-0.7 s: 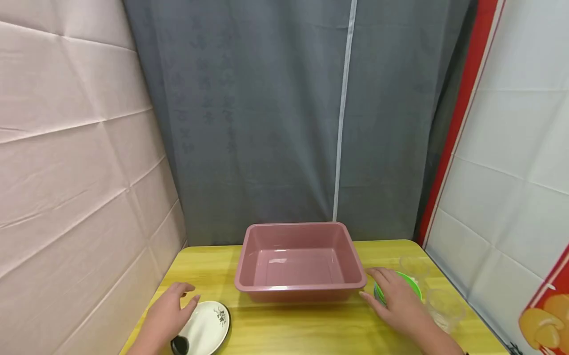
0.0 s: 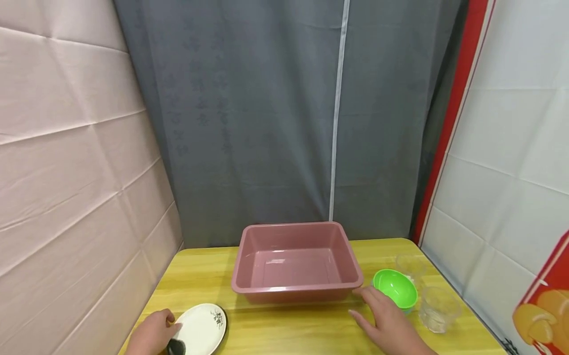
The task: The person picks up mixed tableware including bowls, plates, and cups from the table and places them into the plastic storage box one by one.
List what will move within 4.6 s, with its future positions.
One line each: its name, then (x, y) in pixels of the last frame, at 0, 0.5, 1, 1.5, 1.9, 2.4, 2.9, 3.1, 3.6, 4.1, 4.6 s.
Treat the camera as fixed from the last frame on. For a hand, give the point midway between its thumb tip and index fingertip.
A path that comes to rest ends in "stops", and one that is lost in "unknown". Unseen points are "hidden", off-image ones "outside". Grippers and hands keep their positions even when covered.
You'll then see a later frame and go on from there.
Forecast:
white plate with dark green patch: (199, 330) (198, 330) (193, 327) (202, 313) (233, 310) (273, 308) (288, 308) (288, 306) (289, 301) (293, 282) (296, 250)
left hand: (174, 330) (175, 328) (171, 325) (179, 305) (212, 298) (252, 297) (265, 297) (266, 296) (265, 291) (240, 286) (216, 297)
right hand: (348, 306) (347, 311) (349, 316) (342, 314) (325, 309) (307, 305) (310, 307) (312, 308) (311, 301) (316, 284) (317, 253)

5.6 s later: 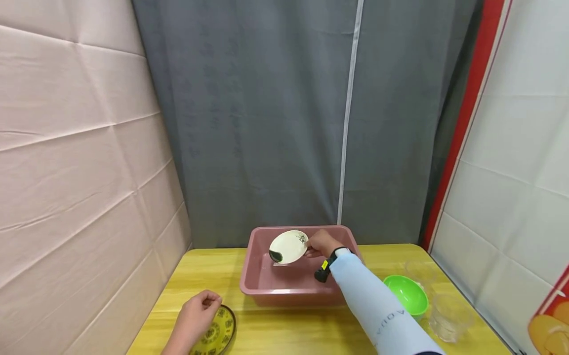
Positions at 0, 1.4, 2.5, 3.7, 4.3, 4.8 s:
white plate with dark green patch: (289, 247) (286, 264) stops
left hand: (219, 303) (215, 310) (215, 309) (218, 309) (217, 316) (187, 321)
right hand: (305, 248) (302, 264) (297, 261) (354, 284) (360, 303) (358, 311)

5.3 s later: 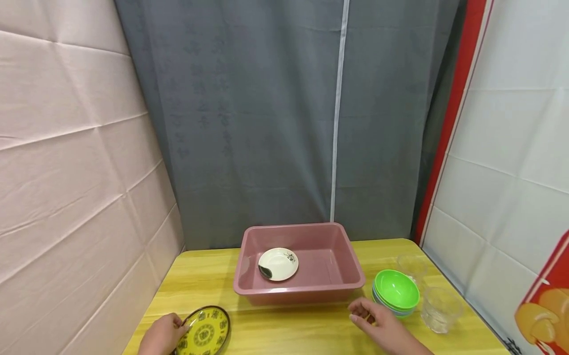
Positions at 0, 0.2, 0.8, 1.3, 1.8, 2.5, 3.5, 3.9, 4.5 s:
yellow patterned plate: (203, 333) (202, 334) (199, 333) (198, 332) (204, 332) (243, 332) (288, 324) (293, 322) (296, 316)
right hand: (351, 317) (351, 320) (352, 325) (352, 328) (351, 330) (342, 332) (315, 320) (317, 318) (320, 314)

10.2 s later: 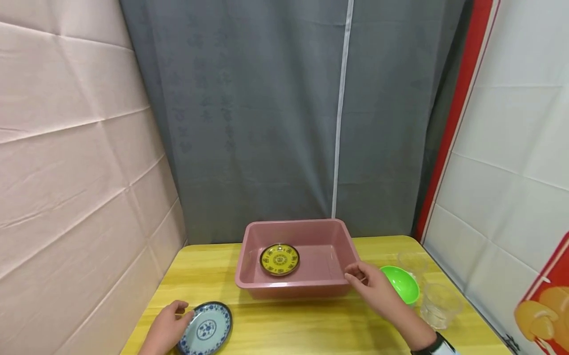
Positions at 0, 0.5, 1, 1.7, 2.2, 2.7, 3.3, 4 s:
blue floral plate: (205, 329) (205, 329) (209, 329) (231, 331) (263, 330) (285, 325) (293, 325) (299, 321)
left hand: (187, 314) (185, 323) (183, 332) (208, 327) (241, 323) (261, 320) (269, 319) (243, 314)
right hand: (344, 277) (350, 305) (343, 315) (336, 323) (323, 324) (315, 320) (317, 322) (323, 317)

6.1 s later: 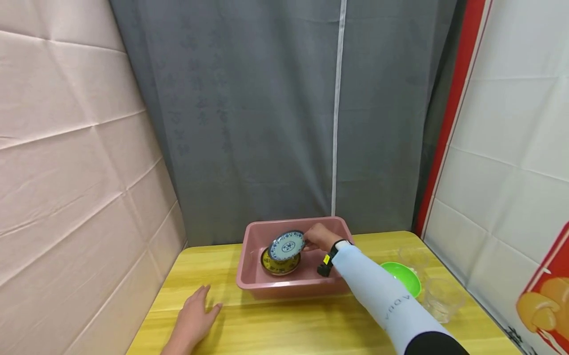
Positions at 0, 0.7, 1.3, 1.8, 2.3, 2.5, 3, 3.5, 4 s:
blue floral plate: (287, 246) (285, 258) (283, 258) stops
right hand: (303, 240) (300, 250) (297, 253) (295, 252) (293, 251) (294, 250) (304, 250) (315, 253) (342, 252)

